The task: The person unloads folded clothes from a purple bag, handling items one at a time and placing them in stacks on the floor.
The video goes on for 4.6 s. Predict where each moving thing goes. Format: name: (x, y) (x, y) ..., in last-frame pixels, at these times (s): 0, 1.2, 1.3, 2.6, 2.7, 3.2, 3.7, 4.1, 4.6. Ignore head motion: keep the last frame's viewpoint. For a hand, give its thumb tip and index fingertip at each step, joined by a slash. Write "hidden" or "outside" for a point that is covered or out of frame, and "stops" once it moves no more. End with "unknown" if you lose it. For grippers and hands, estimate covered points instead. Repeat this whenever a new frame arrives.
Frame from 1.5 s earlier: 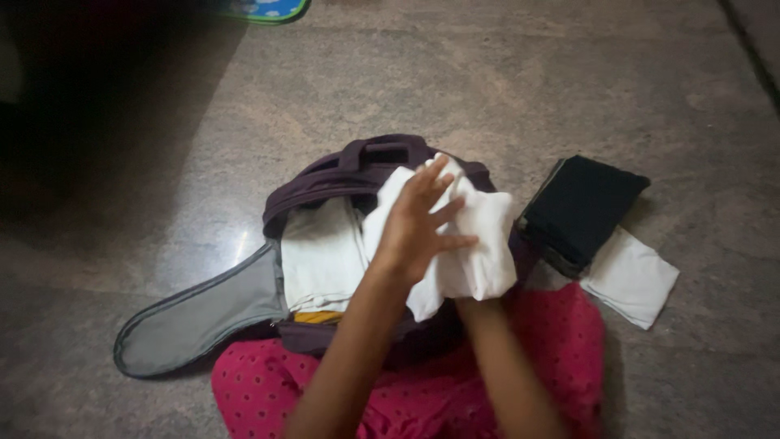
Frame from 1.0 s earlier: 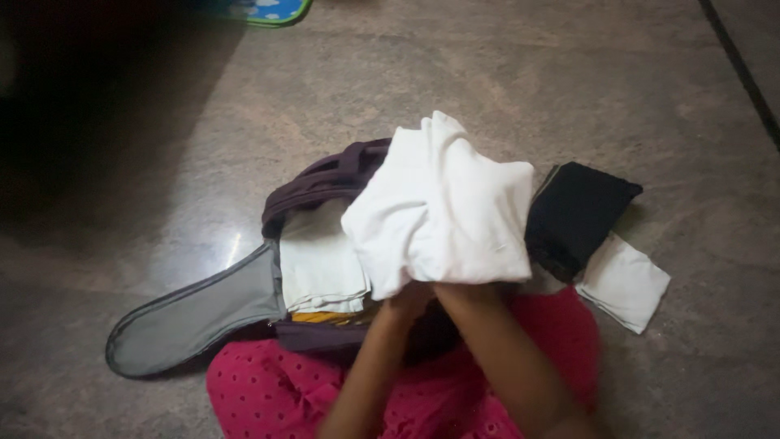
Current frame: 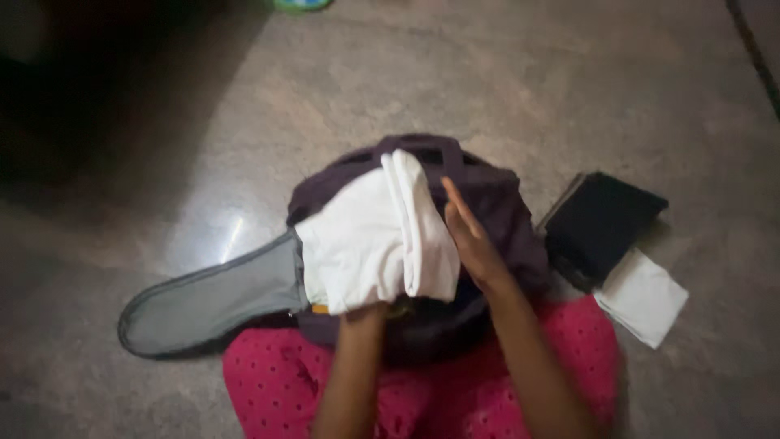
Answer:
folded white garment: (380, 234) (447, 228) (445, 233) (405, 281) (408, 289) (401, 284) (418, 295) (403, 282) (383, 269)
left hand: (362, 217)/(387, 207) (350, 204)/(357, 189) (356, 215)/(375, 203) (347, 239)/(381, 217) (349, 238)/(383, 217) (347, 237)/(382, 216) (376, 241)/(414, 227) (337, 239)/(377, 210) (312, 261)/(356, 218)
right hand: (448, 213)/(453, 184) (418, 239)/(461, 205) (414, 240)/(446, 206) (398, 224)/(390, 181) (380, 227)/(368, 190) (406, 196)/(406, 154) (358, 207)/(353, 199) (390, 185)/(396, 157) (398, 264)/(402, 248)

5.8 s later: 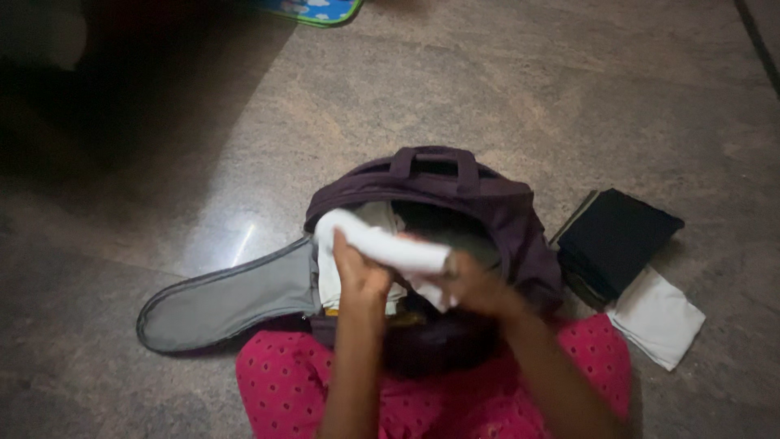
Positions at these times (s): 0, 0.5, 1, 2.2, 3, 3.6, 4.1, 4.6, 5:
folded white garment: (390, 250) (451, 236) (456, 216) (365, 265) (428, 246) (454, 254) (462, 255) (432, 250) (394, 244)
left hand: (326, 237)/(358, 219) (390, 224)/(395, 206) (399, 242)/(355, 215) (346, 220)/(373, 203) (484, 217)/(424, 181) (453, 202)/(420, 171) (432, 195)/(419, 195) (393, 211)/(416, 185) (345, 225)/(382, 187)
right hand: (423, 280)/(410, 247) (488, 216)/(462, 214) (495, 207)/(477, 196) (382, 260)/(395, 248) (468, 221)/(424, 196) (494, 229)/(462, 201) (510, 229)/(476, 203) (450, 212)/(434, 186) (397, 218)/(400, 196)

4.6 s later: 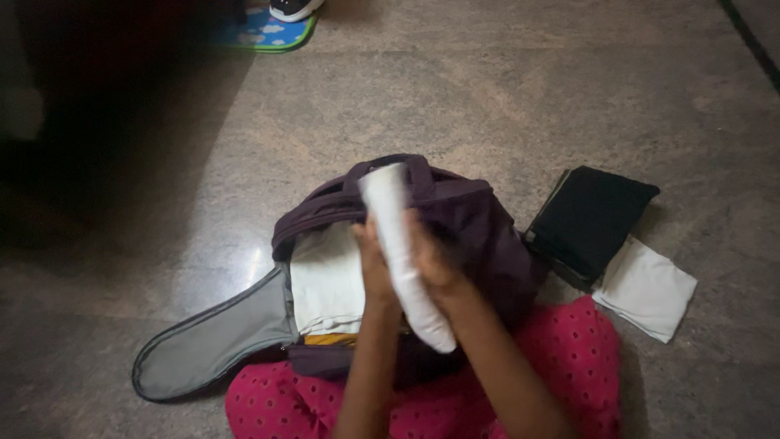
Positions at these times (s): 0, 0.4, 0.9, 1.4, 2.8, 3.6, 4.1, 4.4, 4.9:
folded white garment: (402, 259) (363, 258) (351, 265) (346, 270) (365, 297) (373, 317) (455, 306) (621, 282) (732, 280)
left hand: (357, 226)/(379, 195) (313, 246)/(347, 203) (314, 265)/(340, 239) (297, 260)/(331, 231) (284, 254)/(313, 259) (306, 216)/(333, 216) (469, 149)/(461, 133) (433, 194)/(441, 182) (366, 257)/(371, 249)
right hand: (409, 219)/(395, 193) (361, 232)/(364, 208) (372, 377)/(346, 297) (405, 311)/(362, 304) (454, 353)/(393, 336) (361, 305)/(356, 256) (505, 288)/(447, 262) (645, 276)/(582, 228) outside/(735, 248)

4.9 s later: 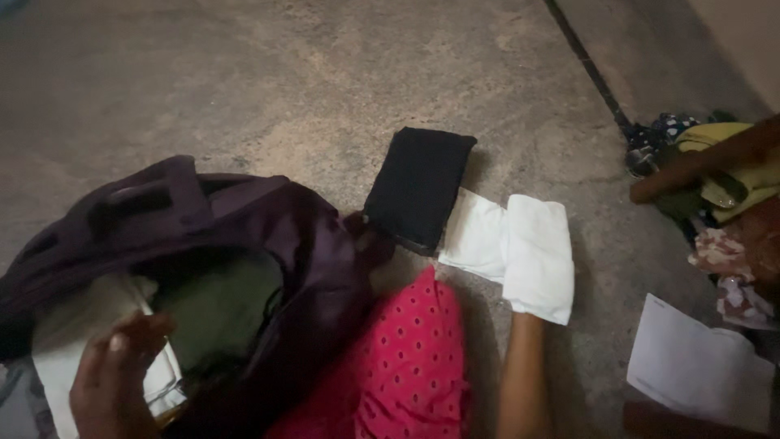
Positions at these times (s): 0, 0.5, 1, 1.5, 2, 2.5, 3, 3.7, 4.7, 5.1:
folded white garment: (537, 257) (483, 240) (484, 249) stops
folded off-white garment: (85, 335) (85, 335) (85, 335) (85, 335) (85, 335) (85, 335) (85, 335) (162, 329) (144, 335) (124, 340)
left hand: (118, 342)/(140, 321) (171, 327)/(179, 318) (187, 327)/(191, 316) (210, 323)/(211, 309) (223, 335)/(223, 317) (275, 363)/(267, 342) (168, 303)/(171, 293) (126, 333)/(104, 330) (133, 313)/(129, 304) (103, 329)/(106, 296)
right hand: (585, 254)/(548, 211) (537, 272)/(519, 235) (498, 274)/(508, 262) (472, 264)/(495, 248) (465, 250)/(484, 234) (463, 236)/(489, 226) (303, 252)/(315, 210) (228, 350)/(224, 299) (241, 358)/(235, 319) (242, 316)/(240, 281)

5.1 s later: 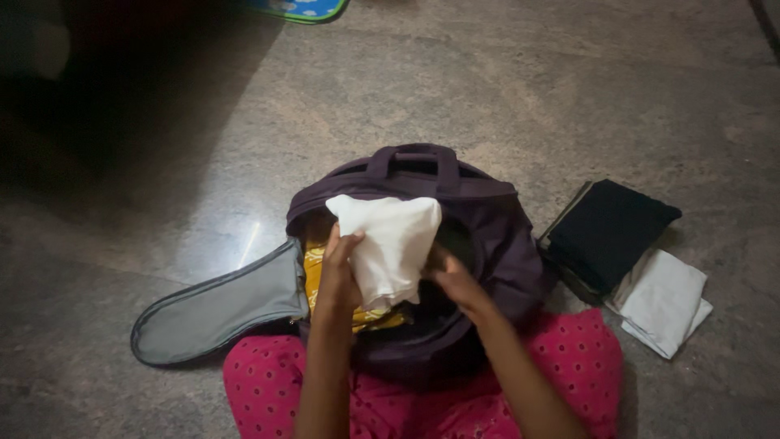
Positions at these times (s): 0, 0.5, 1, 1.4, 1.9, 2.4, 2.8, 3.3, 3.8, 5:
folded off-white garment: (386, 248) (410, 267) (453, 228) (375, 254) (356, 250) (348, 254) (350, 251) (359, 248) (356, 249) (363, 246)
left hand: (361, 236)/(360, 214) (357, 248)/(384, 228) (383, 245)/(364, 221) (359, 245)/(375, 214) (364, 248)/(374, 213) (364, 243)/(370, 207) (363, 246)/(368, 211) (359, 258)/(364, 222) (357, 257)/(360, 221) (356, 273)/(365, 235)
right hand: (420, 271)/(421, 244) (494, 228)/(439, 221) (474, 221)/(483, 178) (386, 347)/(357, 338) (389, 287)/(375, 250) (383, 328)/(378, 316) (378, 334)/(365, 323) (426, 278)/(409, 263) (411, 288)/(406, 272) (359, 309)/(336, 264)

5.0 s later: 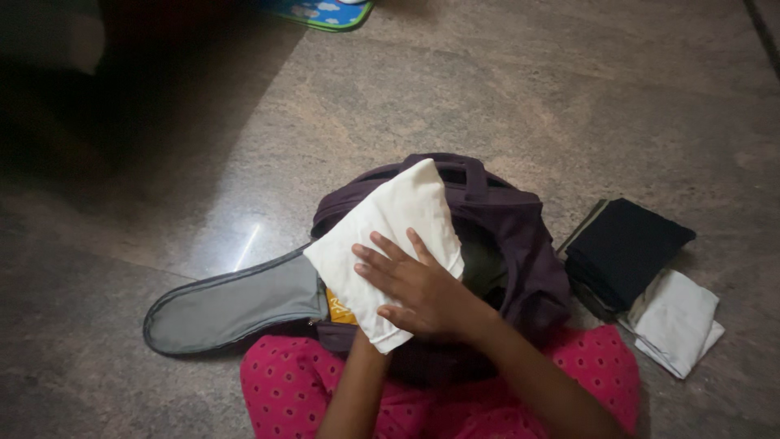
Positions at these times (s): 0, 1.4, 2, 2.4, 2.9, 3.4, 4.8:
folded off-white garment: (388, 250) (443, 254) (459, 252) (459, 260) (471, 260) (543, 265) (703, 313)
left hand: (372, 278)/(382, 241) (452, 282)/(436, 219) (523, 302)/(482, 245) (503, 253)/(469, 206) (518, 254)/(486, 208) (553, 251)/(520, 217) (717, 312)/(697, 295)
right hand: (382, 311)/(361, 265) (490, 233)/(431, 208) (499, 249)/(446, 227) (496, 246)/(454, 227) (509, 246)/(466, 221) (581, 254)/(531, 219) (715, 297)/(693, 273)

